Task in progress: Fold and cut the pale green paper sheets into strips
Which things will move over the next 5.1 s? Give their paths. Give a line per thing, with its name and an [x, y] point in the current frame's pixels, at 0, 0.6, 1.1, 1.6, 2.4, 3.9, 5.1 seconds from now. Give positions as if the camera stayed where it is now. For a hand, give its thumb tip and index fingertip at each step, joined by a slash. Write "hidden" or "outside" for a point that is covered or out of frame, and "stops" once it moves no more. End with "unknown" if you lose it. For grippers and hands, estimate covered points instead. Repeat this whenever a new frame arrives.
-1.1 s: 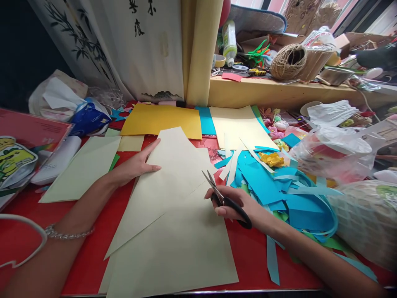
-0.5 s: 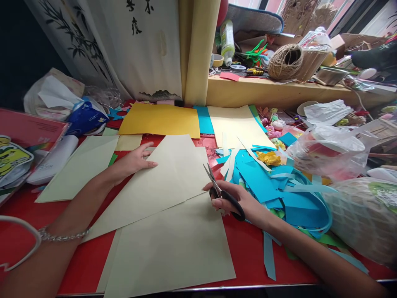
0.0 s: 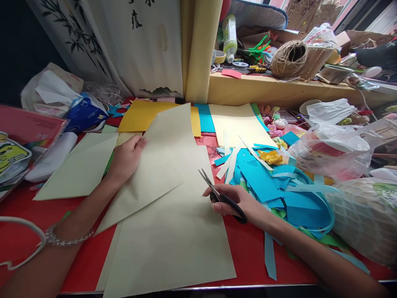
folded pale green paper sheet: [155, 166] [165, 154] [169, 151] [170, 149] [169, 149] [177, 156] [179, 164]
black-handled scissors: [221, 197] [219, 208] stops
left hand: [147, 141]/[141, 151] [140, 132]/[140, 143] [141, 134]/[136, 150] [141, 134]/[139, 148] [142, 134]/[140, 148] [151, 140]/[149, 152] [155, 142]/[155, 152]
right hand: [209, 206]/[205, 199] [207, 221]/[199, 208] [207, 220]/[198, 208] [207, 219]/[197, 206] [204, 219]/[199, 209] [203, 215]/[198, 208] [203, 219]/[209, 218]

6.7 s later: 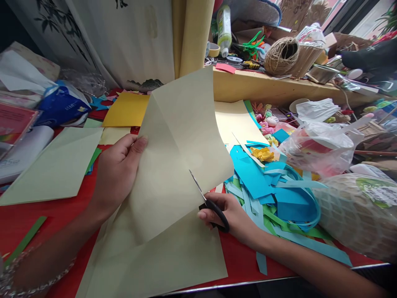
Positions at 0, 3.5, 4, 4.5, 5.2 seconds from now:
folded pale green paper sheet: [170, 170] hidden [174, 205] [174, 210] [176, 216]
black-handled scissors: [208, 204] [211, 199] [211, 198] [211, 197] [212, 195]
right hand: [194, 219]/[205, 219] [198, 210]/[208, 215] [197, 209]/[202, 212] [198, 207]/[200, 208] [198, 205]/[199, 207]

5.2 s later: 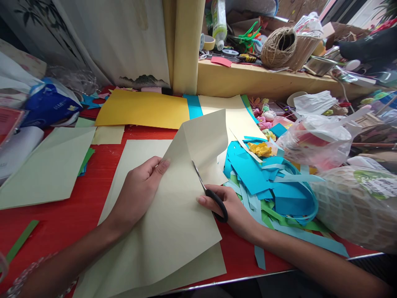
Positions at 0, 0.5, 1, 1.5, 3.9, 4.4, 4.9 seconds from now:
folded pale green paper sheet: [172, 215] [173, 219] [172, 221] hidden [178, 234] stops
black-handled scissors: [208, 193] [209, 191] [209, 190] [209, 190] [213, 181] stops
pale green paper offcut strip: [206, 141] [207, 143] [207, 143] hidden [214, 142] stops
right hand: [194, 203]/[195, 206] [195, 202]/[191, 201] [196, 199]/[194, 202] [196, 198]/[197, 203] [199, 188]/[203, 196] [200, 185]/[203, 194] [201, 183]/[205, 194]

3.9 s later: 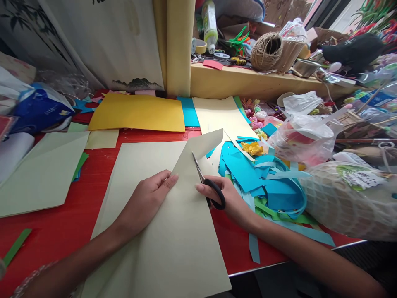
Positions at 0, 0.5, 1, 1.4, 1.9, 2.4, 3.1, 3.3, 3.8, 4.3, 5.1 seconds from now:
folded pale green paper sheet: [175, 234] [175, 236] [177, 235] [177, 236] [178, 237] [189, 239] [188, 249] [188, 252] [183, 246] [158, 209] [163, 216]
black-handled scissors: [207, 181] [207, 182] [208, 180] [209, 179] [209, 178] [206, 182] [198, 195] [198, 196] [203, 183] [228, 144] [238, 149]
pale green paper offcut strip: [207, 144] [206, 146] [209, 145] [209, 146] [208, 145] [206, 151] [198, 161] [197, 162] [183, 155] stops
left hand: [180, 178]/[176, 190] [181, 179]/[176, 191] [183, 182]/[177, 194] [184, 184]/[178, 197] [182, 186]/[173, 200] [183, 188]/[178, 196] [175, 175]/[178, 183] [177, 174]/[177, 184] [172, 170]/[170, 181] [137, 150]/[136, 144] [134, 160]/[146, 163]
right hand: [194, 189]/[198, 196] [194, 186]/[198, 194] [195, 184]/[200, 194] [196, 182]/[202, 193] [196, 182]/[204, 192] [193, 189]/[202, 196] [185, 209]/[183, 206] [184, 208]/[186, 208] [192, 187]/[194, 194] [223, 154]/[229, 135] [239, 149]/[234, 143]

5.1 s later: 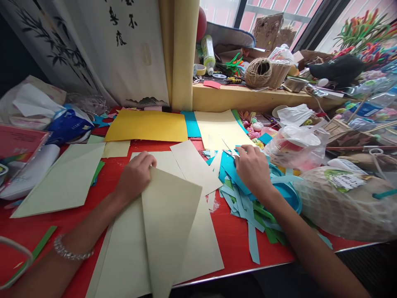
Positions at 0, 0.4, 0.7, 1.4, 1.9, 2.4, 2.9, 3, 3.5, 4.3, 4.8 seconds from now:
folded pale green paper sheet: [169, 217] [154, 147] [168, 222] [183, 238] [196, 233] [172, 223] [172, 234] [171, 229] [157, 219] [168, 218] [190, 169]
black-handled scissors: [236, 156] [246, 161] stops
left hand: [145, 166]/[155, 169] [86, 151]/[105, 157] [107, 172]/[106, 188] [156, 256]/[170, 267] [154, 243]/[182, 222] [187, 189]/[189, 188] [180, 182]/[175, 187] [179, 180]/[173, 186] [180, 177]/[178, 184] [182, 191]/[177, 196] [163, 159]/[153, 148]
right hand: [237, 156]/[232, 151] [207, 182]/[192, 179] [207, 175]/[200, 155] [179, 201]/[167, 188] [224, 297]/[198, 249] [218, 249]/[210, 232] [202, 200]/[203, 197] [197, 186]/[199, 183] [197, 177]/[197, 166] [206, 169]/[208, 179] [235, 147]/[229, 152]

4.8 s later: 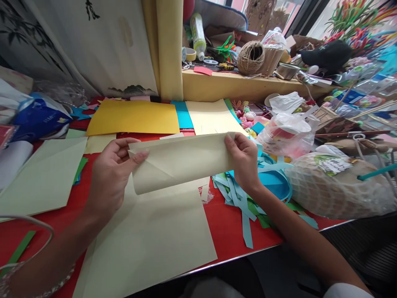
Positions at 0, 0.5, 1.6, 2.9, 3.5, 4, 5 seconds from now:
folded pale green paper sheet: [181, 161] [181, 162] [178, 161] [178, 162] [178, 163] [179, 162] [167, 167]
left hand: [150, 152]/[139, 140] [149, 153]/[145, 157] [143, 150]/[140, 152] [143, 149]/[139, 147] [143, 149]/[138, 150] [143, 150]/[138, 150] [135, 148]/[130, 153]
right hand: [228, 136]/[222, 141] [226, 138]/[217, 139] [223, 141]/[216, 143] [220, 142]/[216, 143] [222, 142]/[217, 144] [223, 141]/[216, 144] [211, 149]/[212, 158]

